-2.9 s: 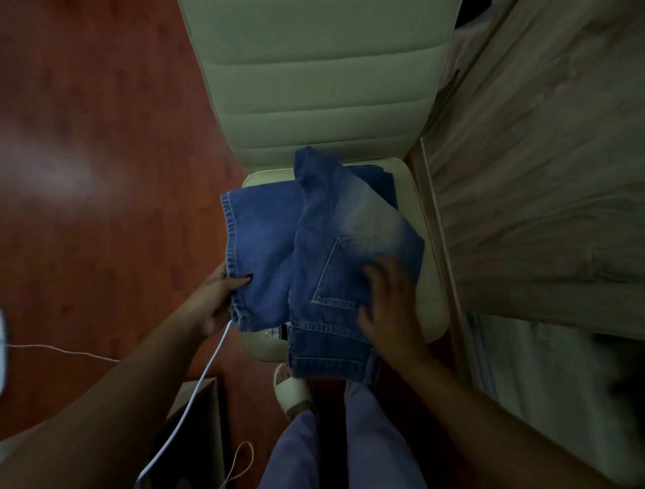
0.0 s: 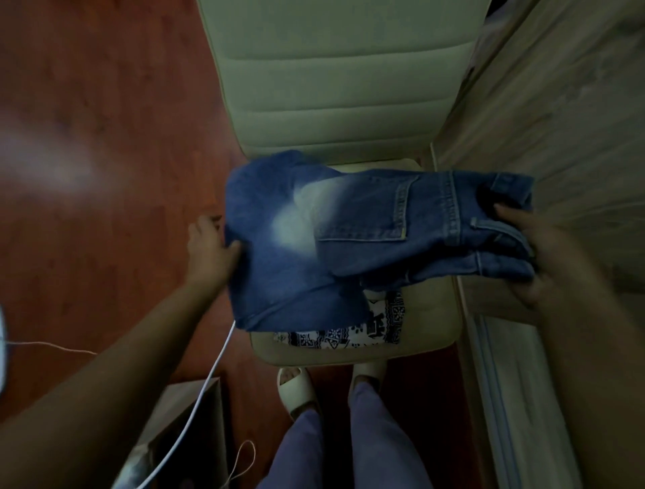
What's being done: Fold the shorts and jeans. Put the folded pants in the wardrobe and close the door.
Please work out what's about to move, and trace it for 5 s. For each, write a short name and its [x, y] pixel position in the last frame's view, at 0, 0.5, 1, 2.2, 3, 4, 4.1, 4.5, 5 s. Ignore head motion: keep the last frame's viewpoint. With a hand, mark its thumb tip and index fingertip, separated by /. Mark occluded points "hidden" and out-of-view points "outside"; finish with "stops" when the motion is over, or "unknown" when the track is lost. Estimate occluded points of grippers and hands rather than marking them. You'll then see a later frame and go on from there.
blue denim jeans: hidden hidden hidden [296, 252] [295, 255] [331, 277] [330, 274] [331, 278] [424, 365]

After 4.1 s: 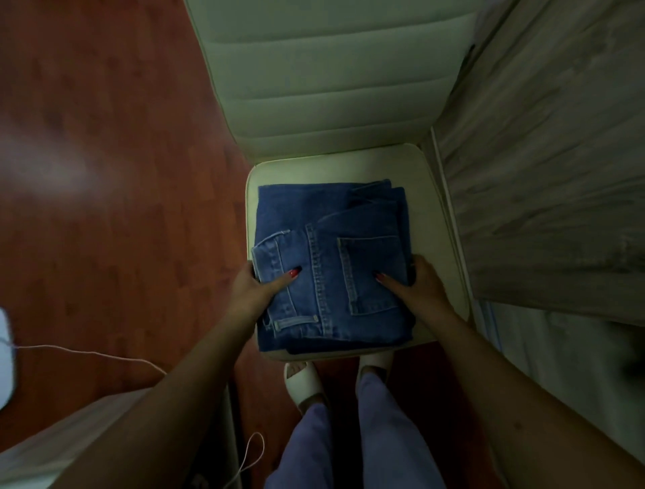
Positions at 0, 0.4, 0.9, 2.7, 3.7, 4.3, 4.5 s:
blue denim jeans: [333, 267] [334, 272] [433, 358] [602, 366] hidden hidden hidden
left hand: [301, 276]/[277, 265] [306, 274]/[302, 267] [435, 360]/[415, 324] [551, 344]/[577, 335] unknown
right hand: [374, 277]/[397, 256] [372, 274]/[384, 263] [481, 405]/[484, 380] [562, 380]/[575, 376] unknown

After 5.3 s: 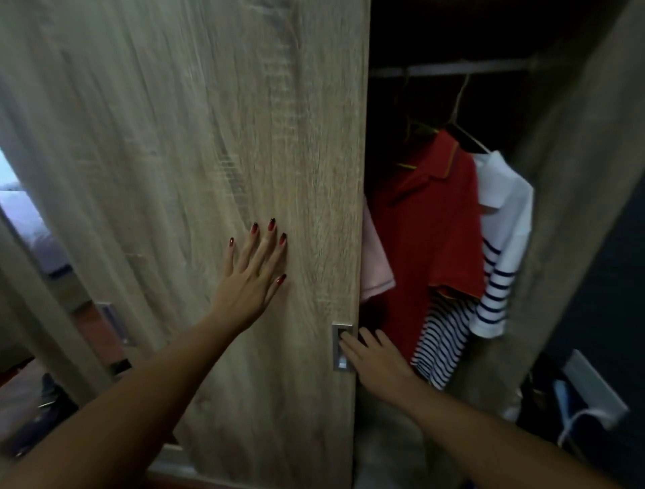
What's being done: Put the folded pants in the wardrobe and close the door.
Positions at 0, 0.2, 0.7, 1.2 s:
wooden sliding wardrobe door: [217, 227] [264, 227] [351, 231] [379, 230]
left hand: [285, 277]/[281, 238] [332, 281]/[332, 243] [422, 289]/[427, 249] [459, 285]/[450, 237]
right hand: [376, 393]/[361, 360] [424, 403]/[408, 361] [452, 397]/[478, 351] [472, 348]/[484, 314]

